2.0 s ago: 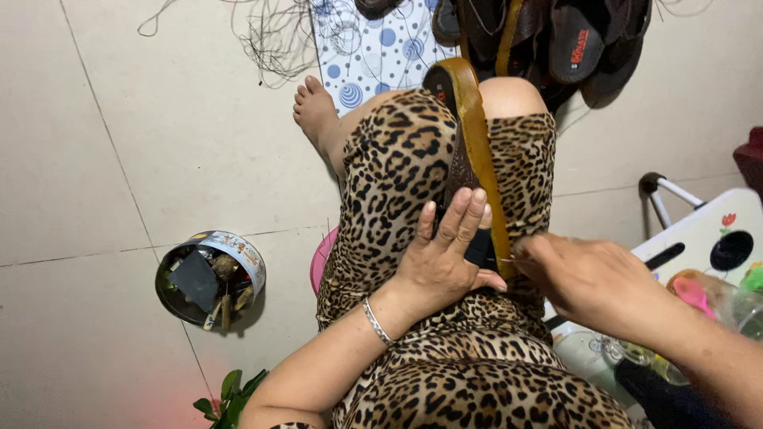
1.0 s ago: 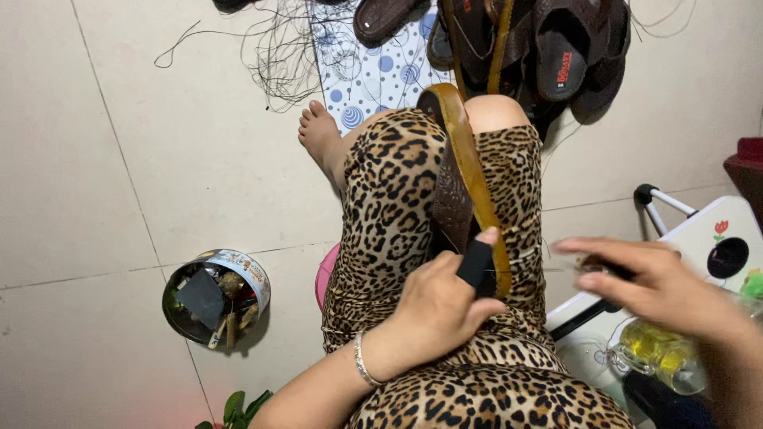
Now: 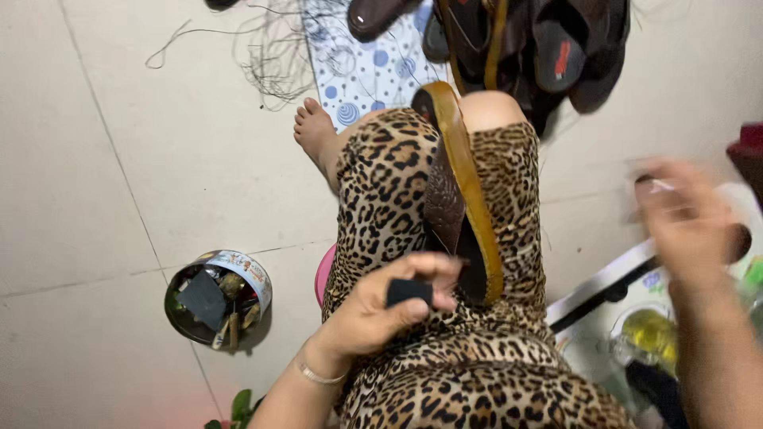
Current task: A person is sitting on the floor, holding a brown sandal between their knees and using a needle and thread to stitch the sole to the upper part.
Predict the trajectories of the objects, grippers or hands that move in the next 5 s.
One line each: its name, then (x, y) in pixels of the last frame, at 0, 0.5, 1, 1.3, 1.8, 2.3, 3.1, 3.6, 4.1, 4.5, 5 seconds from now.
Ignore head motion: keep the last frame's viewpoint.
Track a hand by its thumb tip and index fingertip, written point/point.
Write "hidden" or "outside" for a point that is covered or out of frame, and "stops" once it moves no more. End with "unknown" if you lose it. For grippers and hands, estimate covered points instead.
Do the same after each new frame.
stitching awl needle: (650, 185) (546, 223) (543, 255) (508, 269) (498, 264) (498, 264) (557, 305) (557, 266) (557, 230) (587, 288) (554, 268)
thin dark stitching thread: (467, 262) (472, 254) (450, 274) (460, 275) (475, 271) (471, 269) (512, 299) (555, 234) (415, 251) (497, 277) (378, 268)
left hand: (423, 306)/(438, 307) (346, 209)/(372, 217) (269, 247)/(259, 255) (470, 291)/(426, 222) (498, 294)/(471, 216) (460, 282)/(465, 264) (452, 271)/(454, 248) (429, 308)/(396, 313) (304, 200)/(335, 219) (452, 289)/(439, 301) (278, 274)/(302, 287)
right hand: (630, 205)/(631, 174) (536, 224)/(532, 262) (547, 279)/(520, 235) (543, 293)/(504, 261) (505, 278)/(511, 256) (503, 276)/(494, 251) (542, 306)/(538, 318) unknown

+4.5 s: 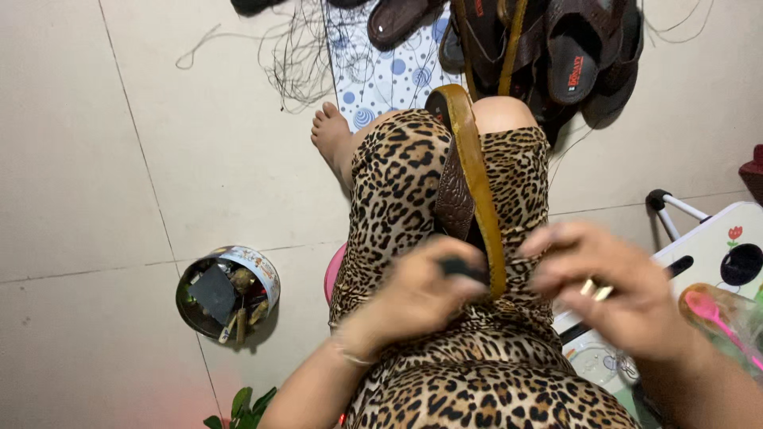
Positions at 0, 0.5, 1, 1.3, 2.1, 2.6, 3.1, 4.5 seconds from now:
brown sandal with tan sole: (467, 191) (485, 201) (471, 220) (457, 232) (438, 220) (441, 219) (443, 222) (459, 229)
stitching awl needle: (594, 287) (561, 272) (534, 308) (501, 328) (529, 272) (509, 296) (492, 291) (535, 285)
thin dark stitching thread: (507, 274) (390, 262) (319, 268) (353, 274) (458, 292) (458, 292) (458, 292) (456, 270)
left hand: (463, 282)/(448, 294) (294, 259)/(316, 274) (298, 267)/(288, 259) (463, 335)/(433, 245) (482, 330)/(433, 230) (485, 326)/(439, 231) (487, 323)/(445, 231) (430, 259)/(431, 233)
right hand: (561, 249)/(551, 247) (515, 300)/(513, 235) (501, 319)/(499, 248) (473, 338)/(480, 261) (529, 290)/(501, 248) (543, 312)/(494, 289) (505, 304)/(496, 286) (565, 301)/(519, 273)

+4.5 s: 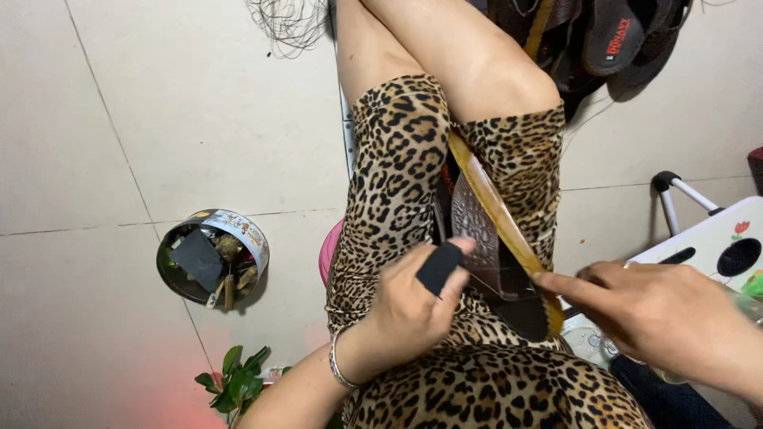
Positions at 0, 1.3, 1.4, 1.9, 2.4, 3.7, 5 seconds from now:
brown sandal with tan sole: (495, 236) (470, 215) (469, 212) (468, 212) (468, 216) stops
stitching awl needle: (560, 290) (497, 267) (512, 267) (548, 285) (551, 288) (501, 298) (604, 283)
thin dark stitching thread: (495, 290) (478, 267) (488, 268) (512, 269) (513, 279) (487, 286) (499, 279)
left hand: (464, 274)/(469, 246) (475, 281)/(475, 283) (477, 283)/(464, 298) (472, 264)/(474, 245) (458, 257)/(460, 238) (477, 285)/(492, 253) (458, 292)/(452, 267)
right hand: (591, 309)/(544, 277) (511, 279)/(501, 262) (542, 286)/(504, 261) (540, 269)/(547, 296) (554, 269)/(551, 290) (491, 299)/(481, 285) (553, 244)/(539, 242)

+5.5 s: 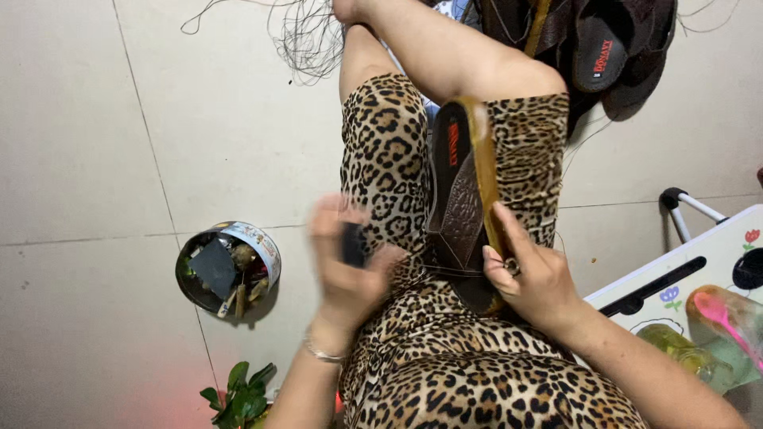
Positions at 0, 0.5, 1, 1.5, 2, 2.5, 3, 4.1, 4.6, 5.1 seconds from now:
brown sandal with tan sole: (467, 203) (478, 194) (479, 192) (479, 187) (472, 199) (474, 201) (464, 203) (454, 206) (455, 201) (453, 208)
stitching awl needle: (510, 263) (559, 264) (522, 279) (514, 270) (517, 275) (518, 278) (497, 269) (569, 264) (509, 278) (690, 181)
thin dark stitching thread: (435, 269) (477, 274) (477, 274) (477, 274) (477, 274) (475, 268) (474, 262) (512, 266) (473, 262) (449, 273)
left hand: (403, 251)/(354, 211) (497, 316)/(478, 218) (497, 310)/(479, 216) (501, 304)/(485, 211) (501, 309)/(474, 210) (497, 311)/(470, 212) (486, 293)/(460, 245) (473, 286)/(470, 226) (455, 258)/(455, 236) (413, 272)/(429, 275)
right hand: (489, 249)/(492, 206) (554, 279)/(534, 236) (561, 309)/(515, 272) (533, 288)/(510, 263) (548, 289)/(508, 265) (559, 298)/(506, 271) (507, 281)/(500, 261) (552, 280)/(531, 254) (505, 285)/(484, 285) (675, 192)/(674, 165)

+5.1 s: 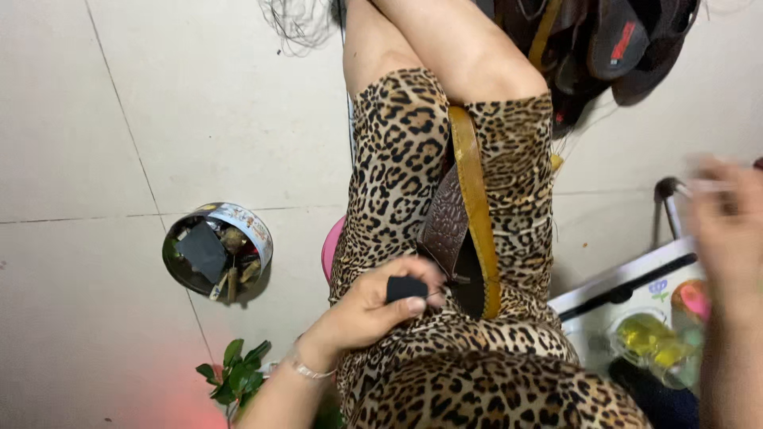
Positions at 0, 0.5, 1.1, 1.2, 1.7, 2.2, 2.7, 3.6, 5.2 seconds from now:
brown sandal with tan sole: (463, 214) (463, 214) (463, 214) (463, 214) (477, 206) (452, 212) (458, 211) (465, 213) (466, 240)
stitching awl needle: (703, 187) (537, 242) (512, 274) (505, 273) (519, 271) (487, 266) (484, 272) (507, 280) (740, 263)
thin dark stitching thread: (455, 281) (431, 265) (450, 279) (451, 280) (479, 276) (458, 270) (466, 273) (491, 284) (459, 293)
left hand: (426, 301)/(441, 300) (319, 188)/(348, 194) (280, 233)/(255, 233) (364, 240)/(320, 206) (499, 300)/(473, 213) (454, 281)/(440, 289) (450, 277)/(449, 263) (512, 325)/(479, 251) (350, 284)/(325, 268)
right hand: (687, 198)/(688, 169) (533, 237)/(528, 272) (539, 295)/(503, 260) (532, 296)/(496, 266) (569, 290)/(509, 258) (504, 282)/(492, 255) (492, 278)/(489, 254) (500, 282)/(506, 278) (758, 244)/outside

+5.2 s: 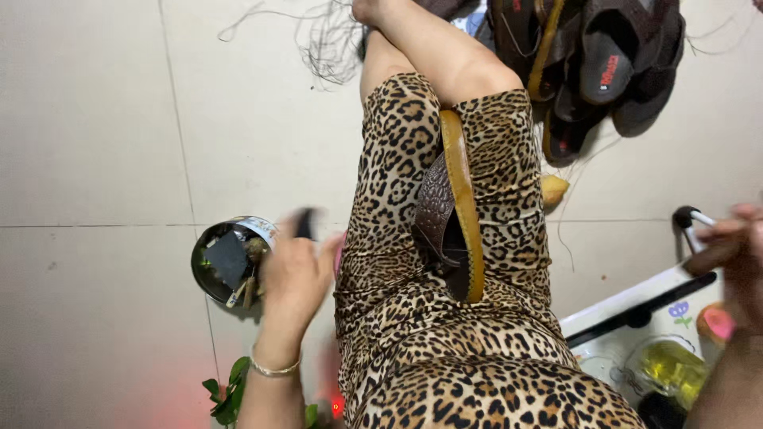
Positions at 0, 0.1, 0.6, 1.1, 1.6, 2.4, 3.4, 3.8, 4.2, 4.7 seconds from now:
brown sandal with tan sole: (451, 209) (451, 209) (436, 206) (434, 203) (430, 198) (433, 211) (389, 216) (394, 208) (398, 201) (420, 202)
stitching awl needle: (721, 244) (683, 217) (482, 268) (468, 266) (456, 252) (478, 259) (428, 268) (443, 275) (509, 273) (526, 286)
thin dark stitching thread: (444, 261) (443, 263) hidden hidden hidden (435, 262) (401, 266) (438, 274) (468, 280) (479, 276)
left hand: (344, 242)/(324, 225) (370, 257)/(334, 233) (461, 298)/(412, 313) (457, 301)/(408, 308) (456, 293)/(423, 300) (427, 285)/(426, 252) (393, 283)/(400, 257) (429, 287)/(400, 224) (440, 272)/(387, 214) (452, 279)/(411, 209)
right hand: (733, 222)/(737, 191) (671, 229)/(682, 189) (490, 281)/(469, 258) (478, 273)/(452, 255) (461, 264)/(445, 245) (471, 275)/(466, 249) (431, 285)/(412, 260) (462, 299)/(432, 266) (504, 295)/(488, 246) (520, 263)/(515, 281)

